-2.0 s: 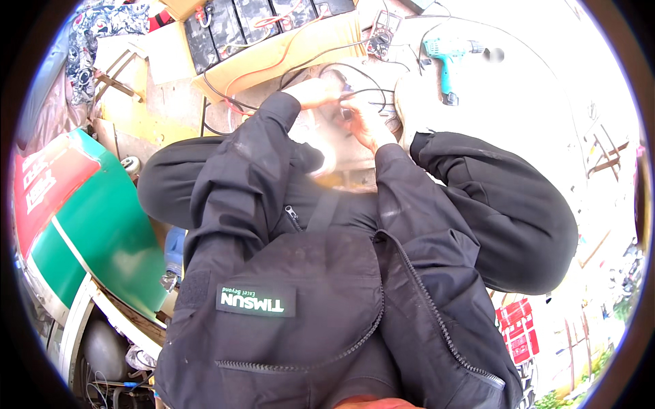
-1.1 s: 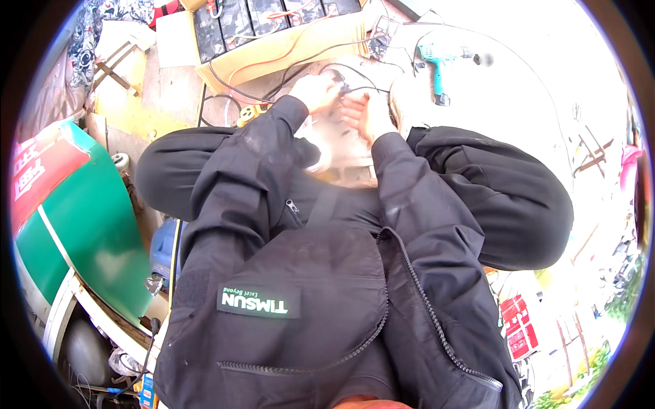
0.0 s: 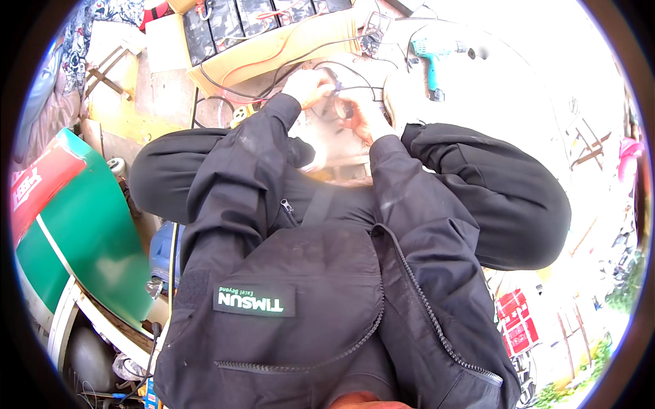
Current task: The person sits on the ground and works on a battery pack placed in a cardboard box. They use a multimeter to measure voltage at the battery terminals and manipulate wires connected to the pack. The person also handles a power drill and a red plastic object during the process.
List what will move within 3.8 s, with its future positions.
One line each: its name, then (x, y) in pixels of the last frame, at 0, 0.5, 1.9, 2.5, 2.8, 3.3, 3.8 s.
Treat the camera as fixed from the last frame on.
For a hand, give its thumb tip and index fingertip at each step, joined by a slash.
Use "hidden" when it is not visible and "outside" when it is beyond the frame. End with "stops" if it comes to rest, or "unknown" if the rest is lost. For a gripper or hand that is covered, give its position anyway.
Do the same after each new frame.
roll of black electrical tape: (343, 107) (326, 75) (338, 82) (329, 98) (325, 77) (329, 114) (324, 107)
right hand: (342, 96)/(340, 92) (349, 96)/(343, 97) (356, 80)/(336, 85) (341, 94)/(338, 81) (330, 103)/(328, 94) (327, 107)/(333, 97) (327, 93)/(323, 95)

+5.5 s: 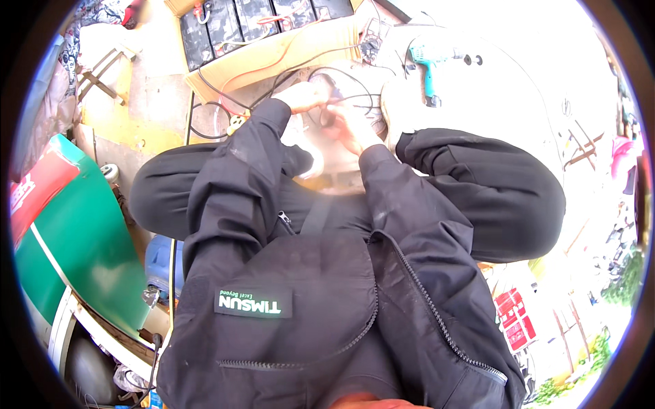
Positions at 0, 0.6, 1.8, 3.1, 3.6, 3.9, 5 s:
roll of black electrical tape: (326, 118) (321, 128) (324, 83) (318, 128) (320, 115) (323, 88) (320, 121)
black cable with spliced wires: (332, 100) (327, 105) (330, 97) (325, 107) (317, 100) (320, 100) (318, 108)
left hand: (326, 101)/(320, 106) (323, 101)/(321, 98) (327, 88)/(317, 99) (320, 105)/(317, 101) (315, 102)/(318, 99) (315, 102)/(313, 98) (311, 106)/(306, 115)
right hand: (333, 108)/(328, 101) (321, 113)/(324, 107) (332, 104)/(325, 101) (315, 126)/(317, 111) (327, 97)/(324, 101) (346, 90)/(326, 98) (327, 115)/(319, 107)

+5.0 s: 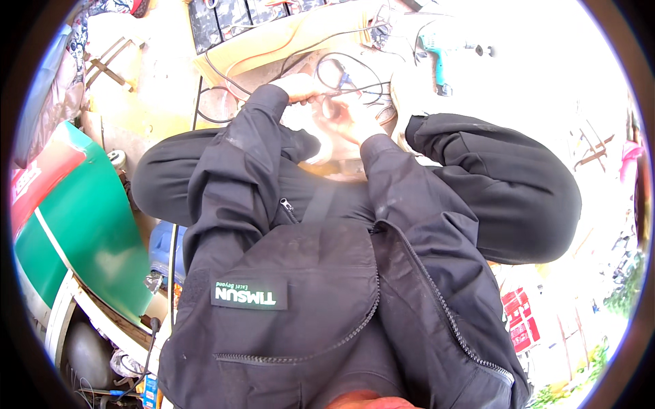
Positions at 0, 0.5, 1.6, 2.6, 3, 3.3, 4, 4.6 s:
roll of black electrical tape: (329, 107) (322, 120) (332, 70) (321, 117) (319, 115) (328, 71) (318, 102) (324, 98)
left hand: (320, 91)/(314, 101) (322, 91)/(319, 99) (334, 81)/(319, 88) (317, 91)/(316, 86) (317, 91)/(318, 86) (316, 89)/(314, 85) (328, 84)/(318, 94) (328, 84)/(323, 87)
right hand: (336, 101)/(328, 93) (325, 110)/(323, 100) (341, 97)/(337, 99) (322, 113)/(317, 104) (324, 103)/(324, 97) (343, 80)/(328, 87) (325, 95)/(322, 90) (329, 97)/(326, 87)

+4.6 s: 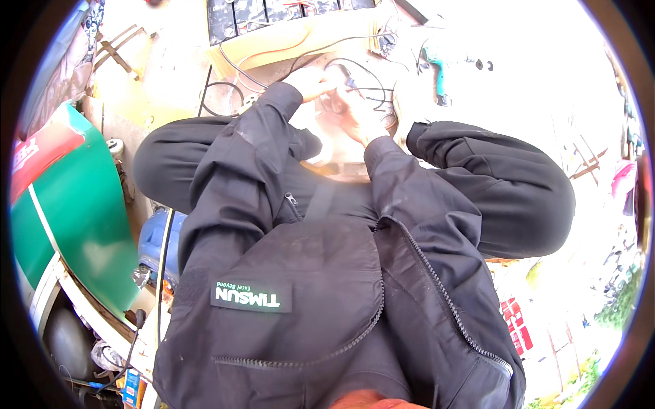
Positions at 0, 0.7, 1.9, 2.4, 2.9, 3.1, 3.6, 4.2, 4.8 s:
roll of black electrical tape: (330, 100) (331, 100) (331, 102) (333, 112) (334, 75) (336, 77) (324, 107) (331, 102) (338, 114)
left hand: (335, 87)/(329, 90) (333, 83)/(325, 85) (324, 91)/(325, 88) (323, 91)/(325, 89) (324, 94)/(323, 92) (330, 89)/(320, 94) (331, 89)/(319, 100) (332, 85)/(325, 88) (326, 96)/(323, 94)
right hand: (334, 100)/(332, 90) (334, 96)/(332, 93) (331, 100)/(332, 95) (336, 99)/(334, 96) (344, 88)/(340, 86) (346, 102)/(342, 98) (326, 102)/(326, 91) (334, 93)/(330, 91) (331, 106)/(332, 103)

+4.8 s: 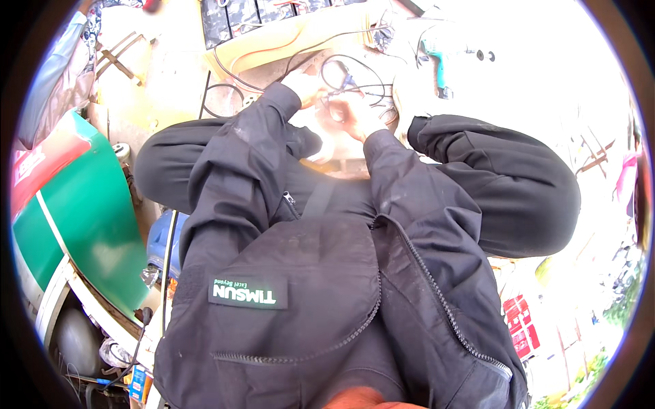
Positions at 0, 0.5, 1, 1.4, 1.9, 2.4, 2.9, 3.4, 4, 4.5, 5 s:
roll of black electrical tape: (337, 110) (336, 104) (334, 75) (332, 72) (331, 92) (334, 107) (333, 102) (337, 86) (334, 72) (332, 100) (331, 98)
left hand: (324, 93)/(321, 91) (320, 93)/(323, 90) (327, 89)/(321, 92) (335, 84)/(318, 97) (331, 82)/(317, 90) (324, 87)/(320, 85) (325, 83)/(325, 81) (322, 89)/(325, 85) (339, 84)/(326, 93) (330, 91)/(323, 88) (329, 88)/(327, 84)
right hand: (330, 103)/(330, 100) (336, 92)/(332, 89) (346, 98)/(344, 96) (333, 94)/(329, 87) (333, 100)/(331, 92) (334, 101)/(333, 100) (333, 96)/(331, 92) (347, 73)/(334, 79) (340, 92)/(334, 89) (335, 101)/(335, 97) (340, 102)/(338, 95)

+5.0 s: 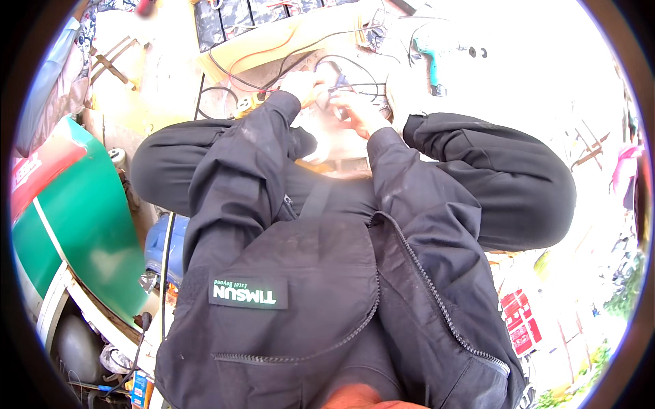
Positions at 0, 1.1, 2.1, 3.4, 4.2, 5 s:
roll of black electrical tape: (325, 98) (329, 69) (328, 95) (327, 75) (335, 75) (330, 72)
left hand: (324, 89)/(322, 84) (326, 91)/(323, 90) (330, 87)/(323, 91) (326, 90)/(328, 87) (327, 90)/(327, 83) (340, 82)/(330, 94)
right hand: (334, 102)/(333, 95) (345, 65)/(332, 74) (333, 93)/(330, 90) (339, 97)/(337, 98) (347, 72)/(339, 75) (331, 99)/(328, 91)

